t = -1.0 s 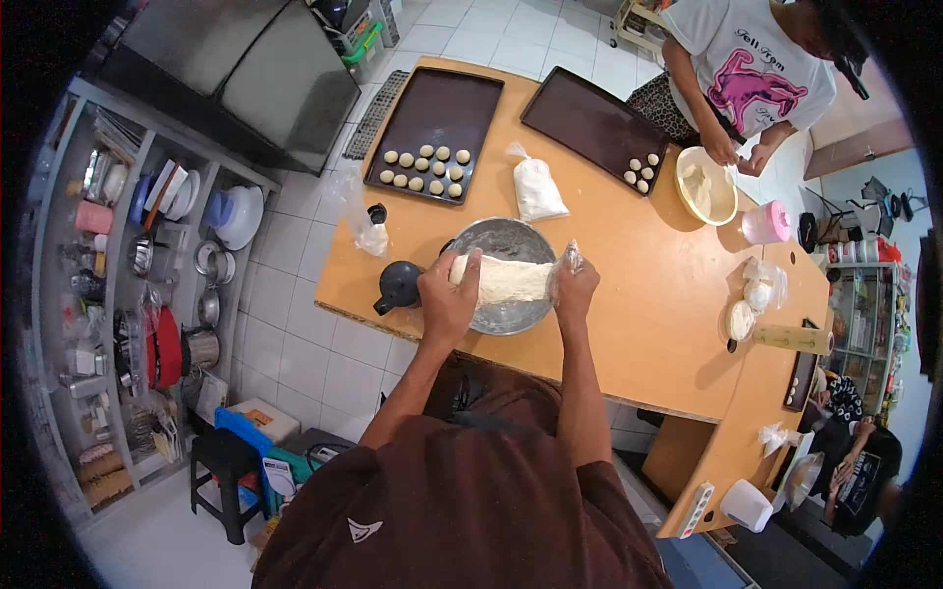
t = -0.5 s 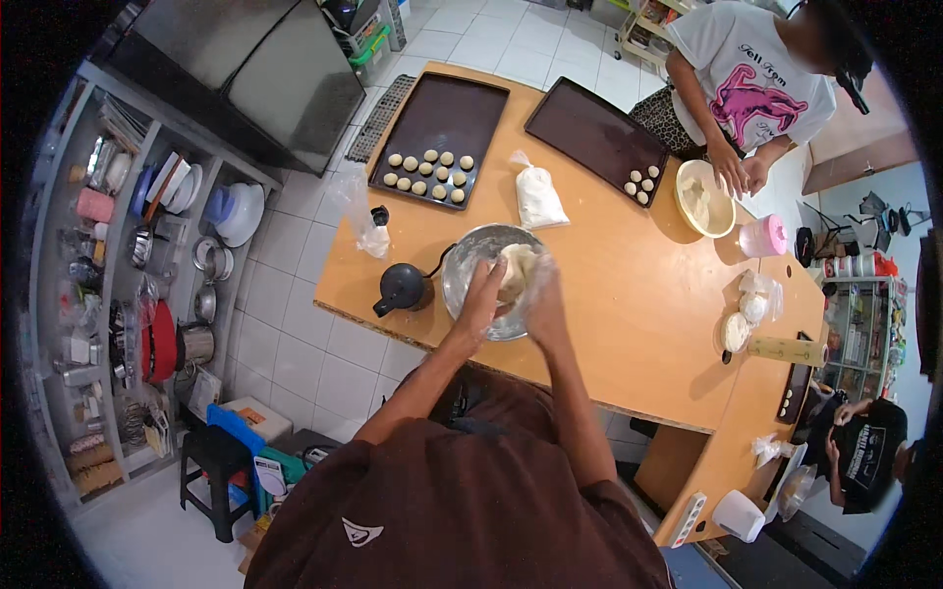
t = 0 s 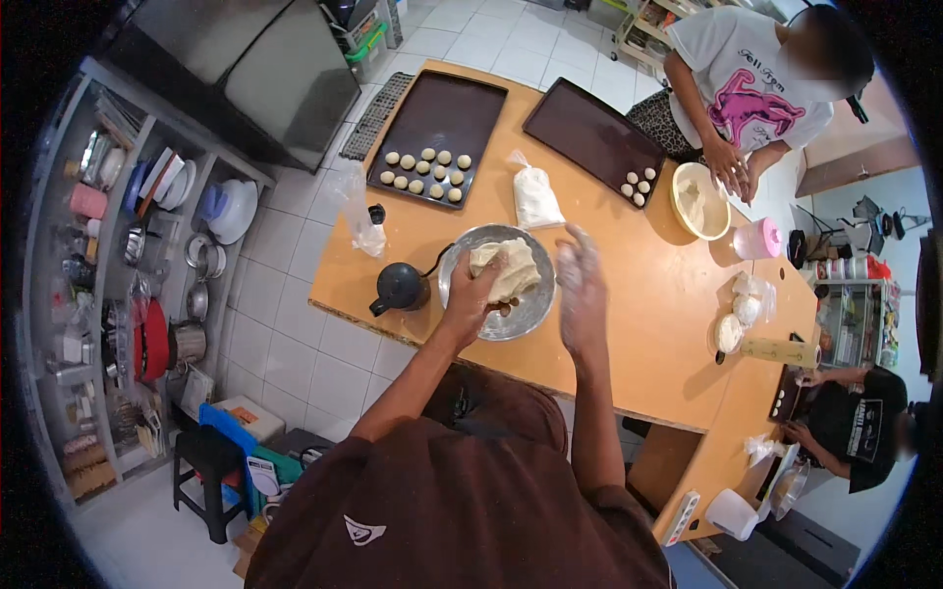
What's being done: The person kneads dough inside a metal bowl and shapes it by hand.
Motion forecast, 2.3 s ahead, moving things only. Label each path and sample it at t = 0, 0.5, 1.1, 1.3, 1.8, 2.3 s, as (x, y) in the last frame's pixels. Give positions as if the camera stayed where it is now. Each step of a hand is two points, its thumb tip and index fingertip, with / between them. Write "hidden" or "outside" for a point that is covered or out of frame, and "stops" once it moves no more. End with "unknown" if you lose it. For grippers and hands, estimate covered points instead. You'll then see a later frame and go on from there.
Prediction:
large lump of pale dough: (508, 269) (501, 285) (509, 282) (515, 281) (497, 275) (510, 296)
left hand: (503, 258)/(502, 255) (502, 278)/(487, 279) (501, 271)/(487, 277) (497, 261)/(502, 274) (495, 257)/(497, 263) (497, 266)/(478, 274)
right hand: (562, 255)/(560, 239) (525, 258)/(526, 256) (546, 255)/(552, 256) (522, 269)/(538, 248) (558, 256)/(543, 244) (526, 268)/(528, 286)

